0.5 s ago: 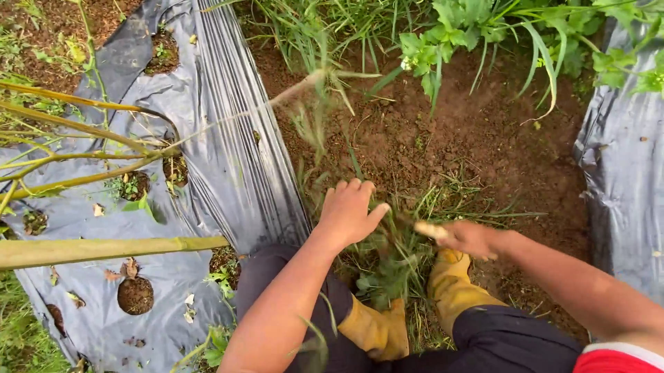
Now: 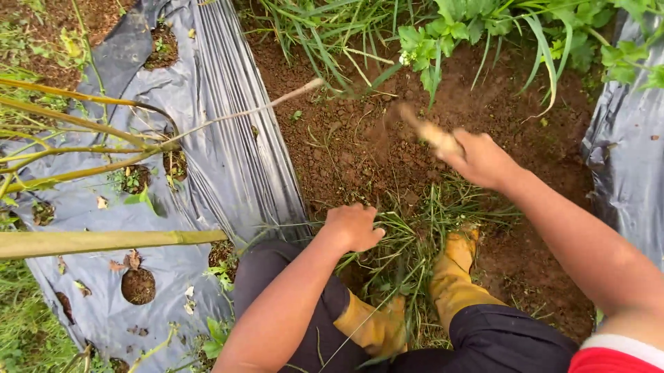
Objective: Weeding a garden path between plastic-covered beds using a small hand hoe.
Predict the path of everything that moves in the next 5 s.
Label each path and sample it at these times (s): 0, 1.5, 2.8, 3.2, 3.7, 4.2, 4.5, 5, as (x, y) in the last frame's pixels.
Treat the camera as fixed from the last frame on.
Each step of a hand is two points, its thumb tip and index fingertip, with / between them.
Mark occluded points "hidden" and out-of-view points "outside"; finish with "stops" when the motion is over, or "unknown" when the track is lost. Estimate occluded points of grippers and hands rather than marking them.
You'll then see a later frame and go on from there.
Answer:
small wooden-handled hand hoe: (431, 133) (355, 159) (399, 179) (385, 108) (420, 152) (397, 264) (397, 260) (393, 255)
thin dry pale twig: (252, 110) (252, 110) (252, 110) (252, 110) (252, 110) (249, 113) (274, 154) (178, 134)
bunch of uprooted grassy weeds: (399, 249) (399, 258) (395, 254) (381, 251) stops
left hand: (386, 228)/(372, 213) (392, 259)/(375, 269) (400, 258)/(374, 270) (402, 228)/(374, 244) (168, 152)/(187, 148) (180, 134)/(181, 128) (196, 131)/(193, 127) (191, 144)/(196, 131)
right hand: (440, 153)/(450, 154) (354, 168)/(357, 197) (405, 187)/(415, 197) (385, 117)/(389, 136) (429, 174)/(453, 164) (413, 313)/(461, 307) (416, 299)/(458, 292) (415, 289)/(452, 284)

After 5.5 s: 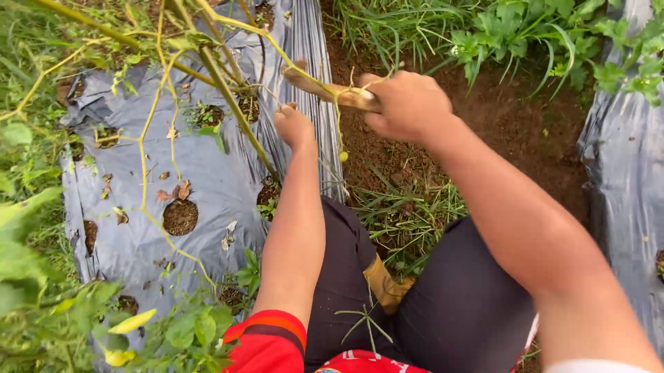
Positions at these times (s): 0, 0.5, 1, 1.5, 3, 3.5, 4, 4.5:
small wooden-handled hand hoe: (332, 93) (305, 87) (306, 101) (387, 70) (421, 65) (419, 91) (427, 98) (417, 83)
thin dry pale twig: (276, 98) hidden hidden hidden (415, 194) stops
left hand: (284, 108)/(300, 108) (293, 115)/(308, 115) (293, 112)/(301, 117) (429, 151)/(420, 155) (301, 104)/(289, 81) stops
right hand: (368, 112)/(375, 110) (331, 108)/(334, 100) (338, 120)/(338, 119) (408, 100)/(408, 98) (414, 70)/(414, 80) (412, 98)/(409, 107) (421, 102)/(418, 110) (412, 92)/(408, 103)

